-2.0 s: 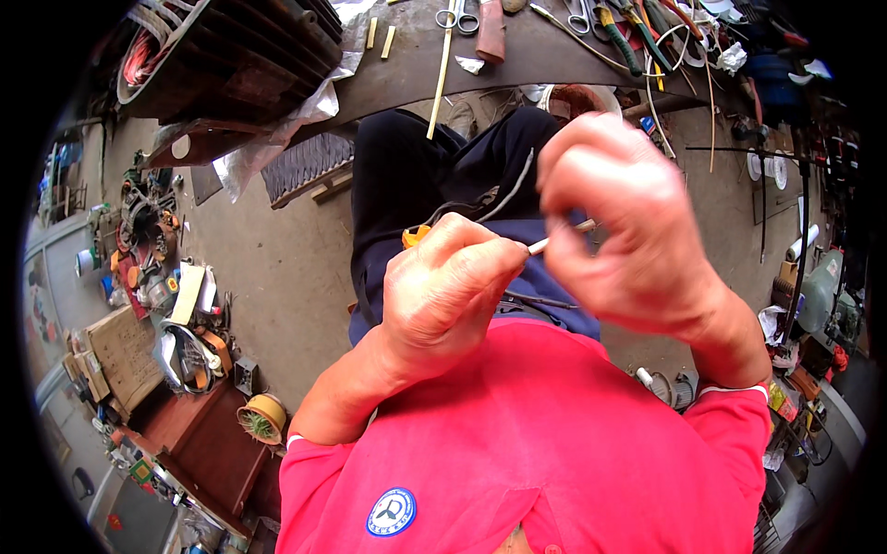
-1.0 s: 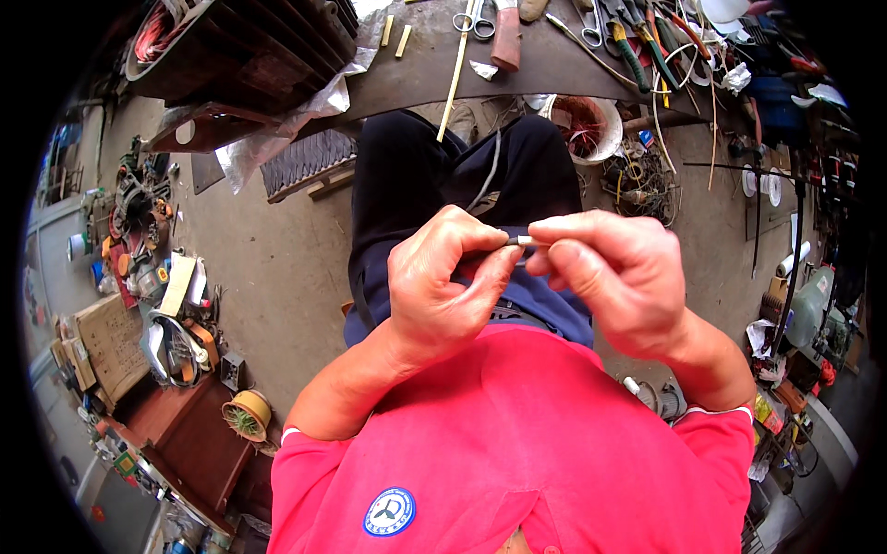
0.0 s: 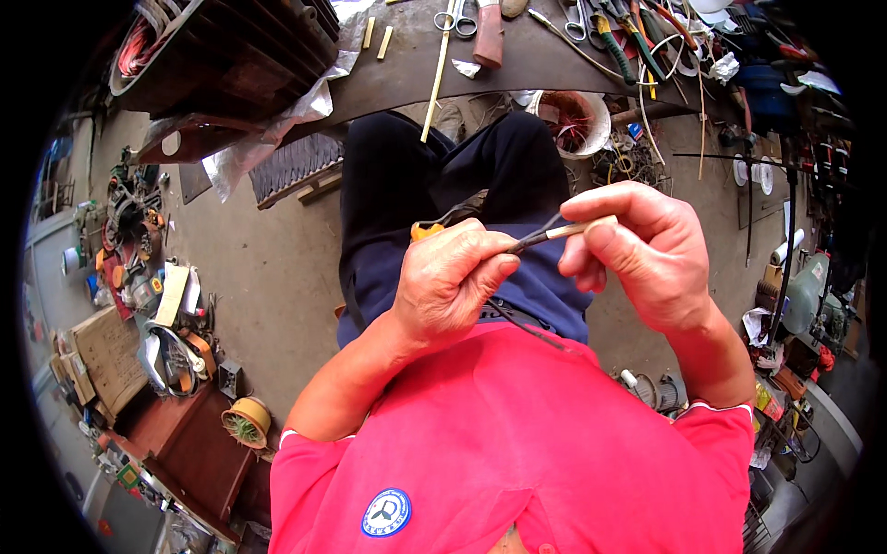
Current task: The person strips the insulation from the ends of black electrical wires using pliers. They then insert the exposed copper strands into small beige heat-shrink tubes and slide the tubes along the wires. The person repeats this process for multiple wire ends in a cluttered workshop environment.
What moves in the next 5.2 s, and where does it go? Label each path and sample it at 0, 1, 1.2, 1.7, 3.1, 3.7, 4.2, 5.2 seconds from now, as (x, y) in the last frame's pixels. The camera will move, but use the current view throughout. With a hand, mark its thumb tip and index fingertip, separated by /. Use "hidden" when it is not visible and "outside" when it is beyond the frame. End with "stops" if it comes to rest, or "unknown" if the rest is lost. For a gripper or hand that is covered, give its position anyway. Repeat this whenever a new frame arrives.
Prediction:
beige sleeve tube: (575, 229) (576, 241) (569, 244) (563, 250) (556, 272) hidden hidden (519, 161)
black wires with orange terminal block: (524, 242) (535, 255) (534, 257) (533, 259) (529, 276) (543, 282) (538, 286) (531, 198)
left hand: (517, 264)/(515, 246) (528, 272)/(528, 252) (527, 272)/(529, 252) (527, 271)/(528, 253) (522, 284)/(528, 267) (529, 294)/(540, 279) (532, 296)/(538, 284) (504, 219)/(509, 194)
right hand: (589, 220)/(562, 206) (595, 220)/(577, 217) (585, 224)/(574, 223) (580, 235)/(569, 232) (578, 274)/(576, 267) (560, 278)/(561, 271) (556, 290)/(554, 281) (575, 235)/(610, 169)

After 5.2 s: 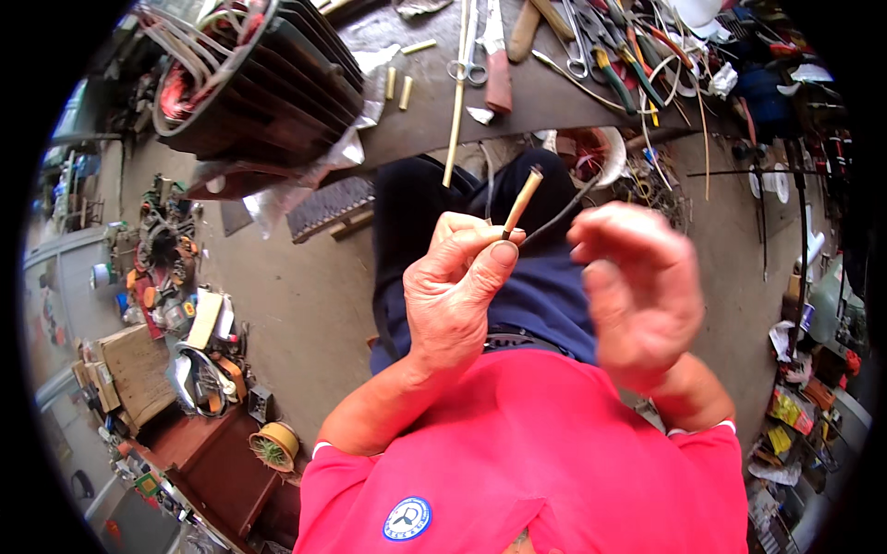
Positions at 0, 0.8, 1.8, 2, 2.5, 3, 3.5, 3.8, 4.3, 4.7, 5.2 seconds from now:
beige sleeve tube: (521, 204) (458, 261) (448, 267) (446, 262) (476, 288) (473, 305) (472, 297) (481, 298) (479, 303) (473, 303) (474, 296)
black wires with orange terminal block: (534, 235) (494, 257) (488, 270) (498, 262) (499, 285) (491, 302) (506, 294) (510, 292) (499, 301) (503, 300) (507, 295)
left hand: (511, 255)/(515, 234) (446, 267)/(438, 236) (398, 274)/(395, 277) (395, 271)/(394, 271) (458, 289)/(462, 243) (467, 301)/(456, 277) (451, 312)/(446, 280) (457, 318)/(454, 294) (464, 317)/(466, 286) (453, 308)/(458, 278) (462, 296)/(454, 265)
right hand: (571, 266)/(596, 205) (509, 266)/(506, 253) (499, 278)/(503, 269) (505, 270)/(507, 260) (509, 289)/(518, 284) (505, 305)/(516, 299) (519, 294)/(522, 287) (517, 297)/(522, 286) (507, 306)/(516, 298) stops

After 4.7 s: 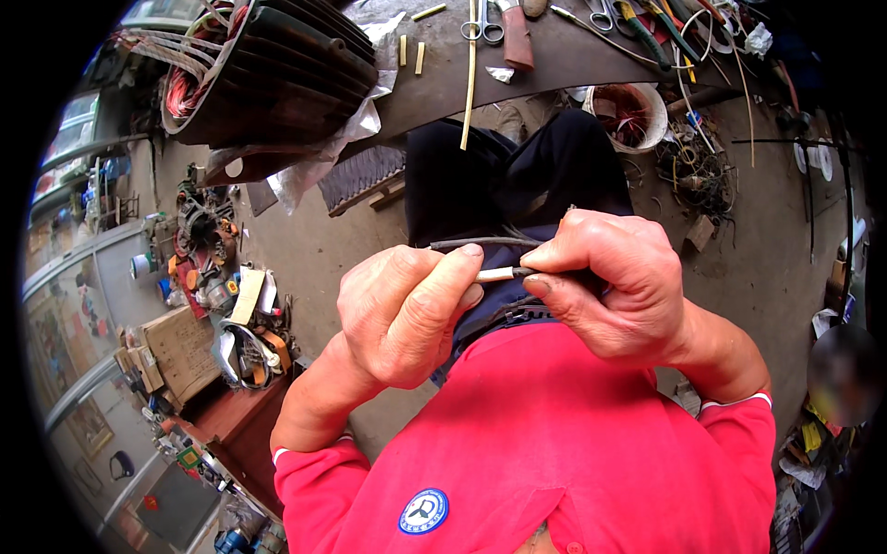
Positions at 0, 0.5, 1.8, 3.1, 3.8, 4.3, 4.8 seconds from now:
beige sleeve tube: (492, 274) (494, 266) (495, 239) hidden hidden hidden hidden
black wires with orange terminal block: (525, 271) (530, 266) (547, 242) (553, 30) outside (700, 113) hidden
left hand: (473, 279)/(473, 246) (483, 265)/(470, 233) (464, 260)/(440, 215) unknown
right hand: (533, 281)/(540, 271) (535, 276)/(545, 266) (547, 257)/(549, 243) unknown

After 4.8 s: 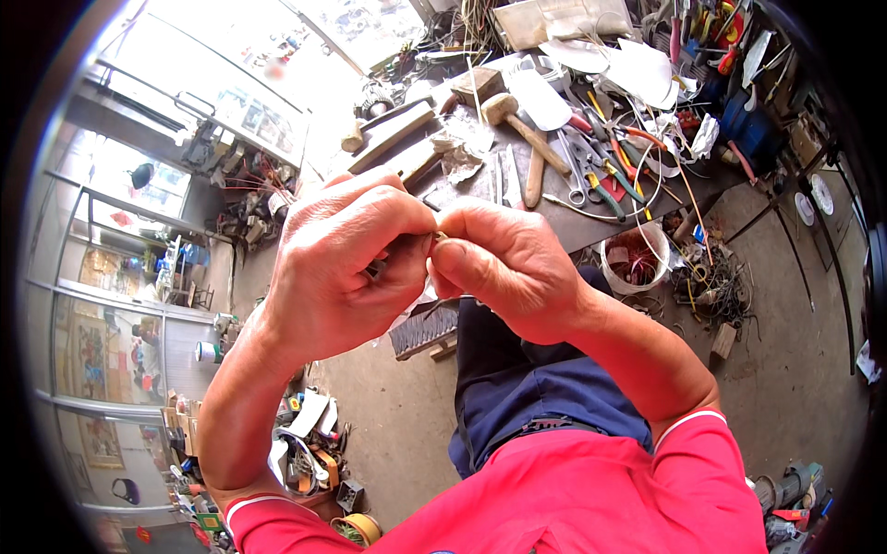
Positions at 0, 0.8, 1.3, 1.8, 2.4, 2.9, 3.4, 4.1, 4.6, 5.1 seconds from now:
beige sleeve tube: hidden hidden hidden hidden (440, 281) (438, 261) (424, 279) (437, 263) (411, 274) (402, 285)
black wires with orange terminal block: (438, 238) (412, 223) (445, 332) (452, 341) (462, 347) (463, 351) (479, 361) (473, 363) (468, 335) (479, 329)
left hand: (406, 236)/(413, 232) (381, 229)/(386, 229) (404, 227)/(391, 233) (411, 253)/(407, 242) (402, 280)/(405, 275) (421, 293)/(440, 248) (437, 300)/(433, 278) (439, 278)/(466, 277) (417, 282)/(450, 278) (411, 299)/(443, 309)
right hand: (433, 246)/(438, 270) (425, 235)/(438, 235) (428, 240)/(433, 233) (435, 268)/(440, 248) (456, 308)/(459, 298) (457, 301)/(460, 299) (464, 316)/(464, 313) (463, 321)/(466, 318) (461, 316)/(464, 309) (463, 325)/(460, 309)

